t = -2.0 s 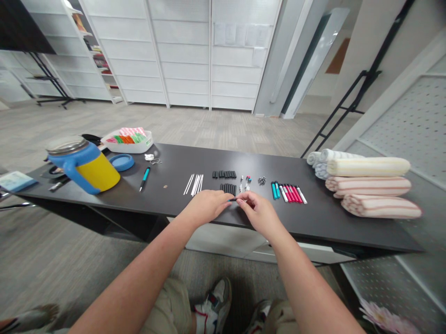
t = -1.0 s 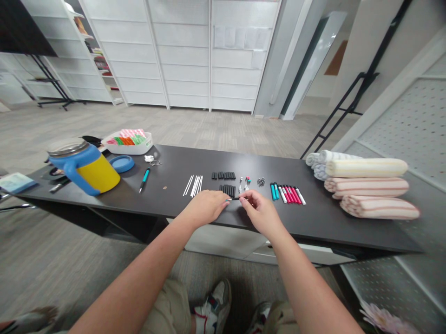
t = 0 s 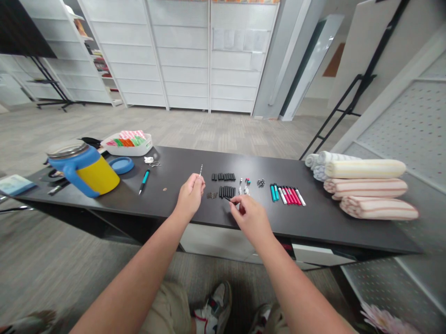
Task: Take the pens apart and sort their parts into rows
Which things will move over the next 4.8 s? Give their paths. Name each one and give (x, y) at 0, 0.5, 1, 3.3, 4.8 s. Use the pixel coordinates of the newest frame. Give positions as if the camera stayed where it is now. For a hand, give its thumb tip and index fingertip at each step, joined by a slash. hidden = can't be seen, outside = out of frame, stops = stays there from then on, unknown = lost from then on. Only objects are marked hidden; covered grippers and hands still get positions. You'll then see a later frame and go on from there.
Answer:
black pen grip: (229, 199) (221, 196) (219, 200) hidden hidden
right hand: (234, 205)/(232, 204) (223, 199)/(219, 198) (218, 200)/(215, 201) (207, 204)/(201, 196) (207, 203)/(203, 195)

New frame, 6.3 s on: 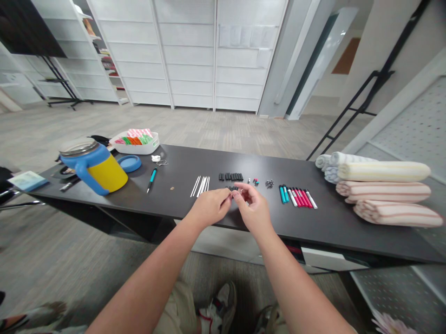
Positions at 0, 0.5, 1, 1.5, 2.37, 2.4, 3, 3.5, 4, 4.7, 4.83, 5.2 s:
teal pen barrel: hidden hidden hidden hidden (220, 198) (220, 197) (194, 198) (207, 199) (222, 200) (249, 200) stops
white ink refill: (231, 192) (230, 186) (203, 169) (205, 170) (229, 191) (231, 190) (206, 178) (194, 185) stops
small metal pen spring: (235, 191) (252, 184) (221, 196) (219, 195) hidden hidden hidden hidden hidden hidden hidden hidden
left hand: (228, 196)/(228, 201) (225, 192)/(225, 198) (206, 176)/(208, 183) (206, 177)/(210, 183) (229, 195)/(230, 198) (229, 195)/(230, 197) (199, 193)/(199, 199) (191, 192)/(184, 198) (220, 184)/(219, 183) (247, 204)/(251, 206) (247, 208)/(251, 208) (247, 211)/(249, 211)
right hand: (235, 192)/(234, 186) (252, 184)/(250, 184) (225, 199)/(222, 199) (223, 196)/(221, 197) (235, 187)/(233, 192) (237, 186)/(235, 191) (241, 186)/(237, 186) (244, 188)/(238, 192) (227, 217)/(225, 201) (254, 198)/(251, 198) (250, 199)/(249, 200) (254, 195)/(252, 196)

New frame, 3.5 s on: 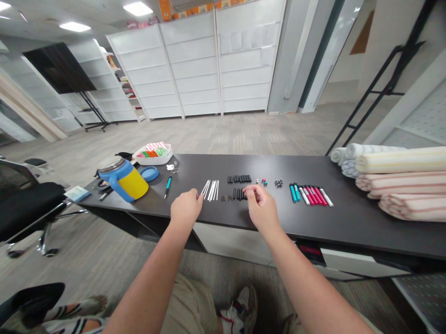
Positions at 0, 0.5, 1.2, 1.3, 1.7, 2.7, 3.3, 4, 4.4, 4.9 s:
teal pen barrel: (216, 201) (229, 201) (256, 200) (255, 204) (256, 204) (265, 203) (280, 201) stops
left hand: (202, 195)/(196, 201) (227, 187)/(225, 186) (254, 204)/(259, 205) (254, 208)/(259, 208) (255, 211)/(257, 211) (256, 211)/(256, 209) (262, 205)/(264, 206) (261, 204)/(258, 202) (263, 206)/(265, 203) (262, 207)/(262, 209)
right hand: (249, 189)/(244, 193) (235, 217)/(232, 202) (259, 198)/(257, 198) (256, 199)/(255, 200) (259, 195)/(258, 196) (257, 204)/(257, 205) (270, 203)/(271, 205) (271, 203)/(274, 205) stops

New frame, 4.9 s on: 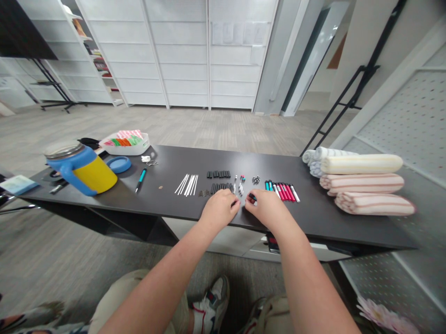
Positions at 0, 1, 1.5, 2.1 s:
right hand: (248, 200)/(249, 203) (249, 200)/(250, 203) (246, 199)/(246, 197) (244, 197)/(248, 192)

